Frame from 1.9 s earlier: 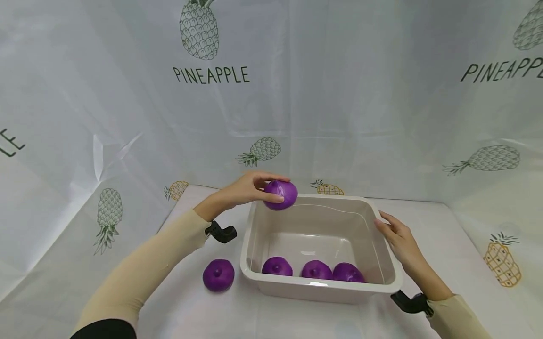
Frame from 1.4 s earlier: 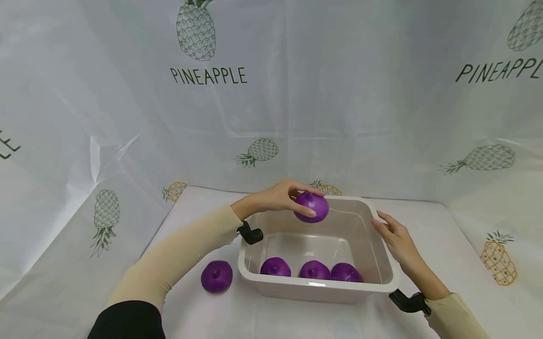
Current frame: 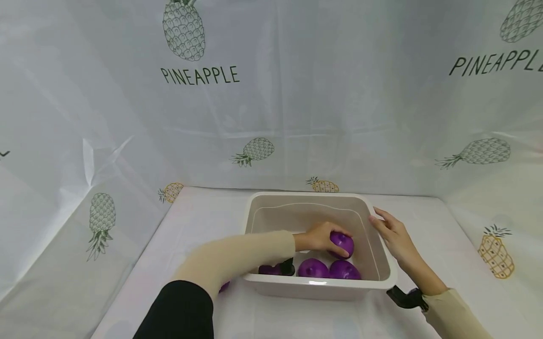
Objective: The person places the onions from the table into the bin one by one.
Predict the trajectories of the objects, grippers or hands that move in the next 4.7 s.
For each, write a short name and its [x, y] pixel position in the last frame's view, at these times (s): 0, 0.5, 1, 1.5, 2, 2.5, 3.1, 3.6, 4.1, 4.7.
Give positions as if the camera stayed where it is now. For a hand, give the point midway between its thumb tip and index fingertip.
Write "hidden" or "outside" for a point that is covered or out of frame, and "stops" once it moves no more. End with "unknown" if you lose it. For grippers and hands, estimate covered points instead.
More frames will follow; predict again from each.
purple onion: [222, 285] [222, 285] [222, 285] [222, 285] [222, 285] [222, 285] [222, 285] [222, 285] [222, 285] [207, 275]
left hand: [355, 249] [353, 252] [349, 248] [341, 240] [322, 231] [276, 201] [228, 217] [219, 249] [221, 271] [219, 276]

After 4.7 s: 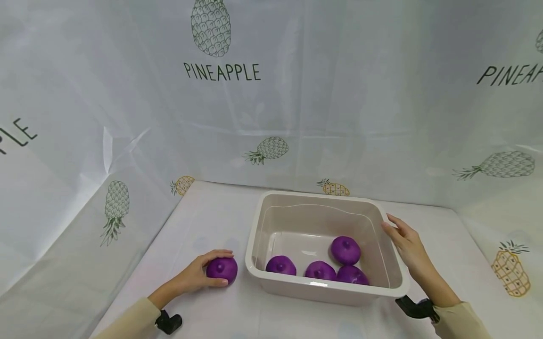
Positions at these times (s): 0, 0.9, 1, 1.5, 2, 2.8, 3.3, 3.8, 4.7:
purple onion: [221, 270] [218, 256] [217, 251] [218, 222] [235, 206] [271, 196] [300, 203] [312, 216] [320, 235]
left hand: [228, 273] [223, 256] [222, 250] [222, 219] [240, 201] [280, 191] [311, 201] [325, 218] [332, 245]

